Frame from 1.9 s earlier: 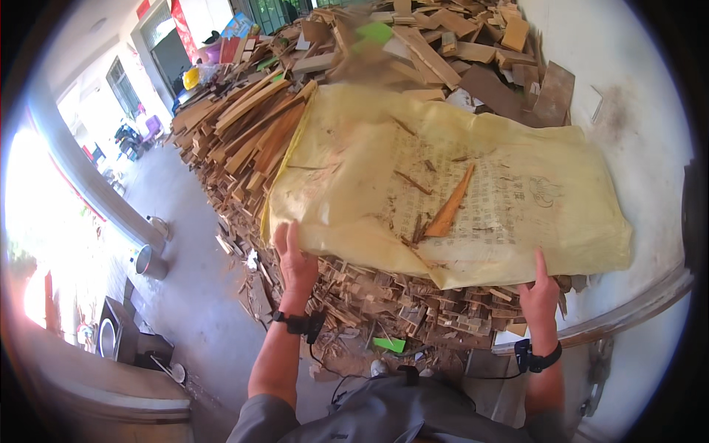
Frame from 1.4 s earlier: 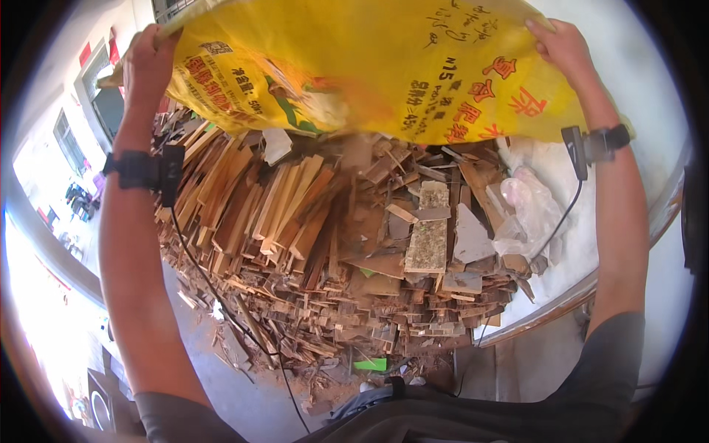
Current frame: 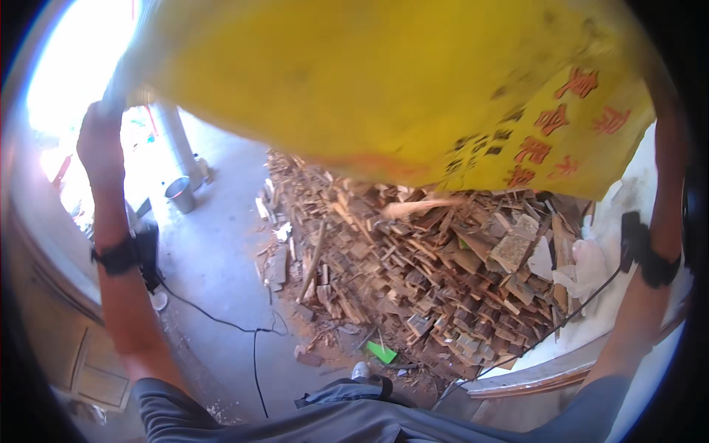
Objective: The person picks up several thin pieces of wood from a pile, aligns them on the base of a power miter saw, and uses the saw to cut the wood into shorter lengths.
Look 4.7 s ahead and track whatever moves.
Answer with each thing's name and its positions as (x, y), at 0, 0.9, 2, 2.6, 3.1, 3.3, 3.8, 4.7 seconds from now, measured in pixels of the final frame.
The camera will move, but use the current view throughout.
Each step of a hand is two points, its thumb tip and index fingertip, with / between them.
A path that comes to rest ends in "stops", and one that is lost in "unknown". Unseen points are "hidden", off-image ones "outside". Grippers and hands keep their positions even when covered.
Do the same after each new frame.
yellow woven sack: (393, 89) (208, 336) (176, 251) (178, 213) (183, 168) (189, 155) (212, 133) (233, 121)
left hand: (110, 97)/(109, 104) (138, 323)/(134, 321) (128, 281)/(126, 279) (142, 226)/(139, 230) (141, 206)/(138, 209) (149, 196)/(146, 199) (173, 171)/(171, 174) (193, 144)/(190, 147)
right hand: (632, 101)/(626, 90) (287, 300)/(280, 292) (232, 228)/(235, 226) (236, 191)/(239, 189) (208, 157)/(212, 156) (209, 144)/(212, 142) (225, 124)/(227, 123) (248, 105)/(249, 106)

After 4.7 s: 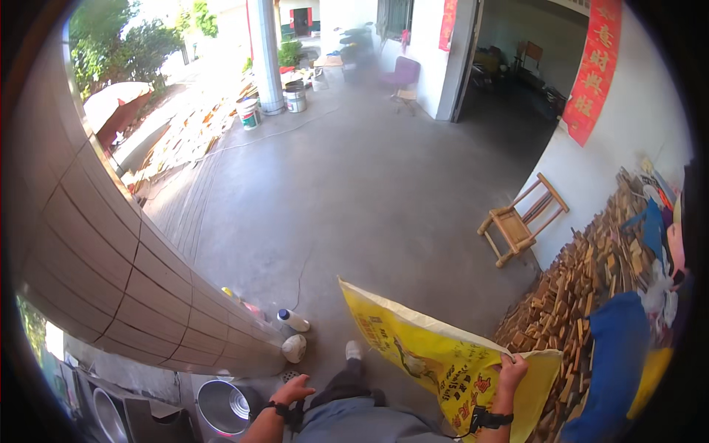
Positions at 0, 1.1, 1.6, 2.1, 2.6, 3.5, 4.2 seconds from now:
yellow woven sack: (443, 360) (384, 181) (347, 157) (312, 158) (252, 150) (192, 163) (149, 186)
left hand: (313, 385)/(305, 370) (296, 280)/(289, 285) (270, 259)/(266, 267) (221, 227)/(217, 233) (212, 239)/(210, 249) (161, 233)/(161, 243) (143, 245)/(143, 254)
right hand: (503, 352)/(503, 356) (396, 171)/(403, 174) (346, 152)/(352, 153) (301, 152)/(306, 152) (240, 143)/(243, 141) (186, 163)/(188, 162) (154, 178)/(156, 176)

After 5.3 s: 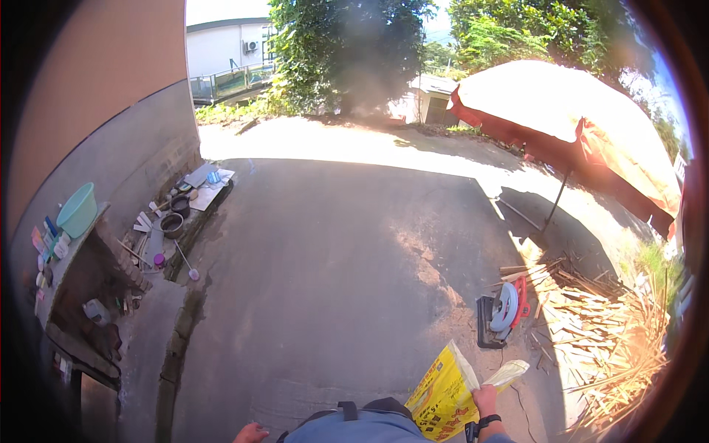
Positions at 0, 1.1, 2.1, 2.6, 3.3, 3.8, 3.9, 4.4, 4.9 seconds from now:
yellow woven sack: (449, 393) (441, 322) (432, 293) (401, 269) (381, 265) (369, 265) (369, 263) (367, 281) (390, 294)
left hand: (265, 427)/(258, 422) (279, 260)/(276, 258) (412, 207)/(417, 210) (440, 229)/(454, 238) (434, 238)/(432, 249) (433, 235)/(433, 243) (433, 232)/(433, 242) (444, 263)/(444, 265) (459, 264)/(460, 263)
right hand: (472, 389)/(477, 390) (446, 312)/(450, 317) (434, 251)/(434, 254) (407, 216)/(412, 216) (411, 201)/(420, 203) (401, 212)/(405, 215) (399, 214)/(404, 216) (374, 247)/(371, 250) (359, 260)/(357, 268)

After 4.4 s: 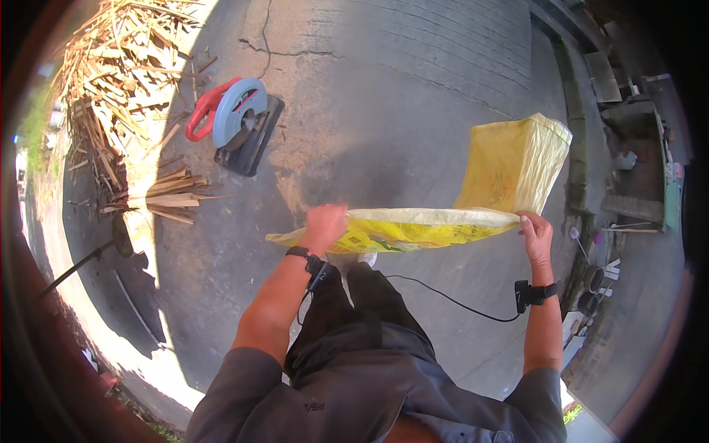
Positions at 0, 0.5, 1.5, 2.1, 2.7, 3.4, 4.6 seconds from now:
yellow woven sack: (454, 216) (418, 197) (369, 208) (366, 188) stops
left hand: (340, 218)/(338, 216) (334, 185)/(333, 185) (358, 248)/(358, 248) (345, 288)/(344, 286) (325, 340)/(319, 336) (271, 362)/(267, 356) (149, 324)/(163, 309)
right hand: (518, 218)/(517, 215) (510, 214)/(510, 204) (457, 310)/(455, 307) (443, 301)/(441, 297) (414, 299)/(417, 302) (331, 326)/(329, 311) (214, 291)/(216, 283)

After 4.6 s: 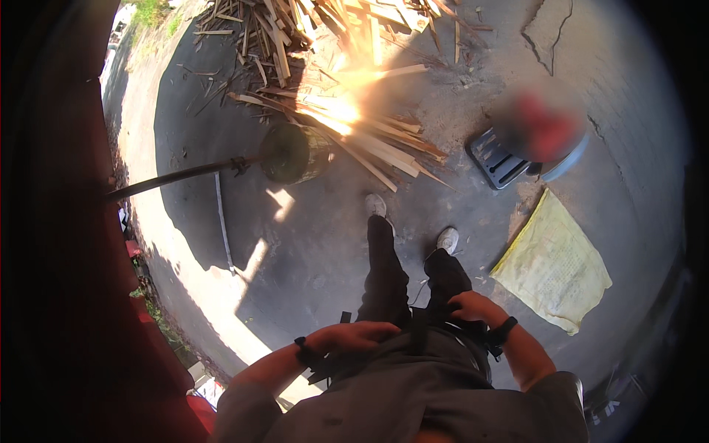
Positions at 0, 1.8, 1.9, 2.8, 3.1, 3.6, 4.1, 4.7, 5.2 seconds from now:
bundle of thin wood strips: (346, 133) (346, 133) (346, 133) (358, 141) (354, 140) (357, 142) (366, 136) (438, 132) (487, 154)
left hand: (379, 349)/(399, 328) (360, 173)/(351, 171) (362, 170)/(353, 170) (365, 152)/(372, 150) (371, 161)/(376, 158) (365, 160)/(372, 157) (385, 162)/(388, 157) (450, 168)/(455, 162) (502, 182)/(494, 184)
right hand: (450, 315)/(446, 301) (422, 156)/(431, 143) (421, 156)/(431, 142) (403, 170)/(412, 152) (396, 185)/(405, 172) (385, 184)/(391, 168) (402, 191)/(406, 161) (472, 197)/(475, 167) (524, 201)/(523, 181)

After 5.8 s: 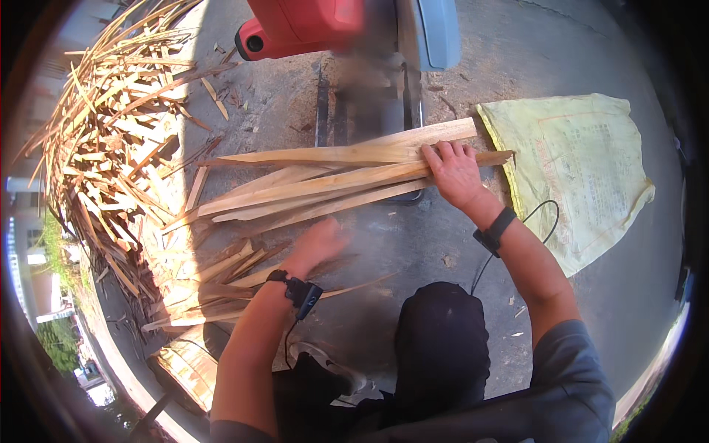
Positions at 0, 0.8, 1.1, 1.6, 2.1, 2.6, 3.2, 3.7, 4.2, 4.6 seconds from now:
bundle of thin wood strips: (343, 177) (342, 182) (347, 185) (340, 185) (339, 187) (344, 187) (334, 191) stops
left hand: (343, 238)/(336, 225) (305, 184)/(304, 143) (294, 182)/(294, 162) (293, 230)/(293, 185) (302, 224)/(303, 185) (307, 218)/(306, 180) (303, 216)/(302, 180) (303, 211)/(304, 185) (306, 212)/(309, 190) (310, 201)/(311, 178)
right hand: (439, 165)/(428, 145) (438, 175)/(422, 147) (436, 178)/(422, 147) (442, 175)/(440, 144) (480, 163)/(501, 127) (487, 156)/(479, 163) (503, 176)/(493, 174) (482, 168)/(472, 170) (445, 179)/(433, 177) (470, 165)/(463, 164)

